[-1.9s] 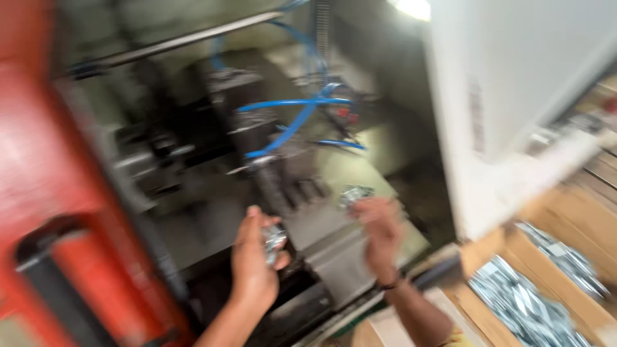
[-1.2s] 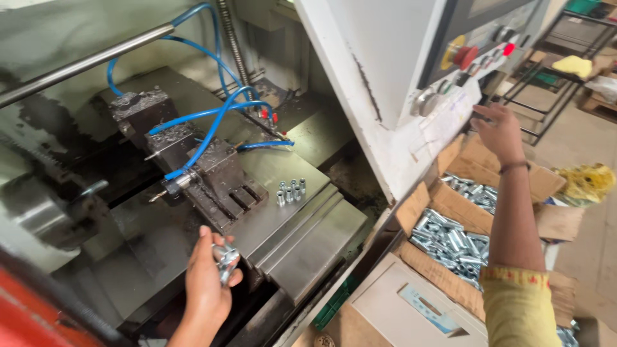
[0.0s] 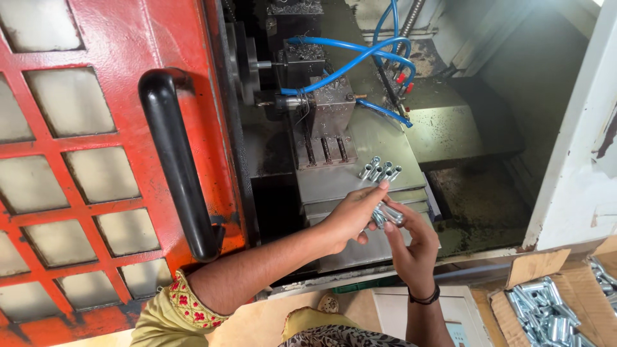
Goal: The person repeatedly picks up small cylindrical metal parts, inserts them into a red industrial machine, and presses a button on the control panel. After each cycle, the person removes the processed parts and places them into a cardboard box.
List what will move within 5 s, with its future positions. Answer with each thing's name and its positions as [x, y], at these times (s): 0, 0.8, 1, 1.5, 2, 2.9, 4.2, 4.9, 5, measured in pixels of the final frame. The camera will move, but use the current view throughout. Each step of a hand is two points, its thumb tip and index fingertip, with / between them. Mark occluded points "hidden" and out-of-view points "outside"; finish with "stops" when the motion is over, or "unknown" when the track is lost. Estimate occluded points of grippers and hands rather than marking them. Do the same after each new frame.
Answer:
silver metal sleeve: [391, 214] [416, 213] [424, 216] [413, 230] [431, 230] [293, 123] [265, 42] [259, 42] [260, 42]
handful of silver metal sleeves: [379, 218] [380, 204] [382, 210] [380, 214] [394, 229] [370, 179] [351, 129] [356, 140] [356, 140]
left hand: [386, 185]/[389, 208] [382, 205]/[388, 188] [386, 208]/[392, 194] [387, 210]/[391, 204] [401, 222]/[400, 212] [367, 145]/[388, 166] [363, 118]/[364, 134] [368, 130]/[367, 143] [369, 131]/[369, 139]
right hand: [387, 224]/[393, 205] [417, 224]/[418, 204] [428, 225]/[425, 205] [415, 240]/[412, 221] [433, 241]/[434, 220] [286, 128]/[286, 124] [276, 48]/[271, 43] [269, 43]/[265, 41] [268, 45]/[266, 39]

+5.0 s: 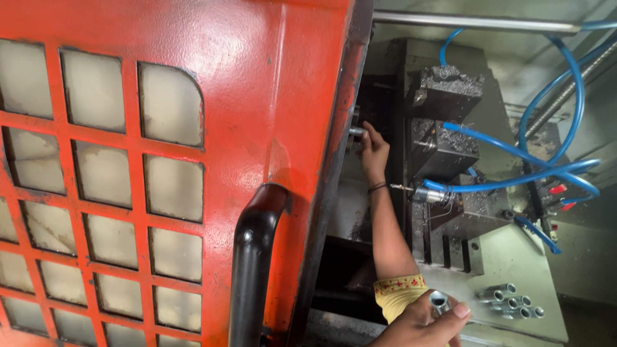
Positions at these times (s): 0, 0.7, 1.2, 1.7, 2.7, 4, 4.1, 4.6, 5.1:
silver metal sleeve: [357, 132] [361, 135] [348, 159] stops
handful of silver metal sleeves: [440, 305] [442, 304] outside outside outside outside outside outside outside
left hand: [463, 310]/[457, 304] [463, 309]/[453, 309] outside outside outside outside outside outside outside
right hand: [364, 130]/[363, 121] [361, 131]/[365, 119] outside outside outside outside outside outside outside

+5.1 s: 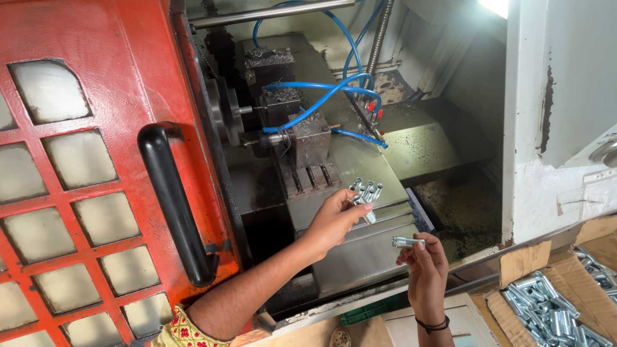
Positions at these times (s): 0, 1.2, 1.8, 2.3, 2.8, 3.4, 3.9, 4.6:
silver metal sleeve: [245, 110] [245, 110] hidden hidden hidden hidden [564, 188] outside
silver metal sleeve: [408, 242] [260, 88] [252, 86] [247, 85] [251, 86] [253, 105] stops
silver metal sleeve: hidden [351, 154] [348, 150] [356, 161] [367, 180] [340, 155] [332, 178] [348, 199]
left hand: [369, 207]/[365, 205] [355, 152]/[349, 152] [353, 152]/[347, 156] [358, 163]/[354, 163] [365, 183]/[365, 178] [344, 156]/[337, 151] [335, 177]/[332, 175] [350, 198]/[349, 194]
right hand: [421, 243]/[416, 237] [263, 91]/[264, 87] [259, 90]/[258, 84] [254, 83]/[251, 81] [255, 89]/[254, 81] [252, 115]/[254, 106] [593, 181]/[598, 168] outside

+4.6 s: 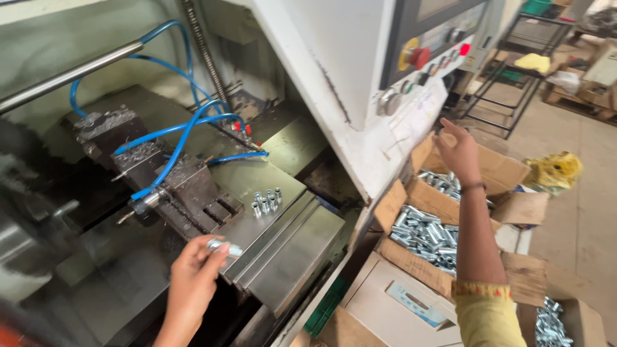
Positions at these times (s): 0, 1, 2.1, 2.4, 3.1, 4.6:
silver metal sleeve: [67, 208] [67, 208] [67, 208] [67, 208] [67, 208] [79, 172]
silver metal sleeve: hidden [286, 254] [305, 250] [306, 251] [291, 244] [78, 158]
silver metal sleeve: [225, 249] [241, 252] [223, 250] [226, 255] [238, 244] [221, 197]
left hand: [225, 248]/[224, 242] [257, 252]/[250, 233] [202, 222]/[238, 241] [214, 223]/[236, 240] [234, 223]/[242, 223] [221, 192]/[224, 187]
right hand: [431, 137]/[440, 117] [292, 250]/[282, 230] [309, 246]/[302, 227] [311, 249]/[304, 230] [304, 236]/[292, 227] [102, 159]/[101, 155]

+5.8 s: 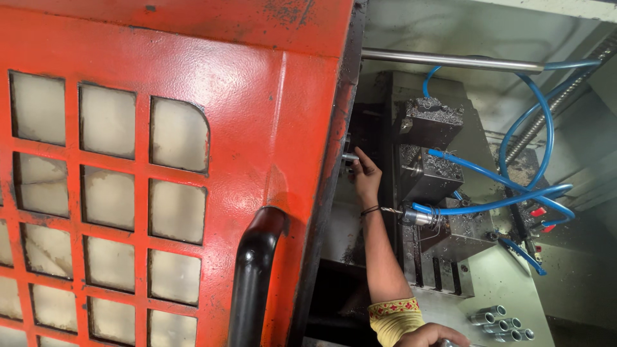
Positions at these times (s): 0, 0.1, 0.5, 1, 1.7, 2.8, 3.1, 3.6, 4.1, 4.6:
silver metal sleeve: [350, 157] [351, 157] [334, 185] stops
silver metal sleeve: [445, 343] [448, 343] [433, 336] outside outside outside outside outside outside outside
left hand: outside/[488, 336] outside/[477, 336] outside/[444, 328] outside outside outside outside outside outside outside
right hand: [353, 157]/[356, 146] [353, 157]/[355, 145] [349, 174]/[358, 162] outside outside outside outside outside outside outside

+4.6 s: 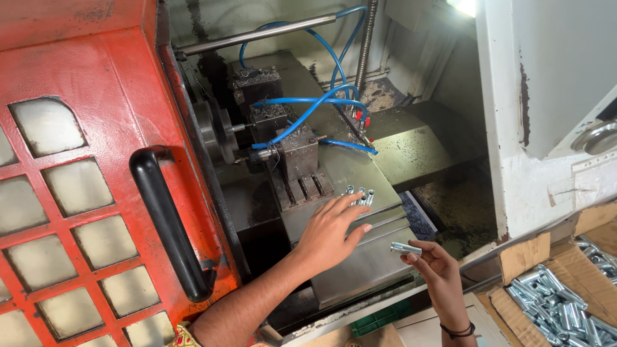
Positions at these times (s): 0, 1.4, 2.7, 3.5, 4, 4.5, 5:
silver metal sleeve: [238, 127] [238, 127] hidden hidden hidden hidden [576, 170]
silver metal sleeve: [406, 249] hidden [243, 103] [241, 107] [242, 105] [238, 121] [238, 121]
left hand: [366, 228]/[365, 210] [362, 221]/[355, 188] [345, 157]/[338, 153] [356, 173]/[350, 165] [355, 173]/[349, 167] [353, 200]/[343, 161] [365, 241]/[362, 205]
right hand: [411, 256]/[409, 244] [350, 235]/[341, 227] [249, 102]/[247, 98] [247, 111]/[245, 100] [247, 110]/[246, 99] [276, 172]/[273, 176] [600, 160]/outside

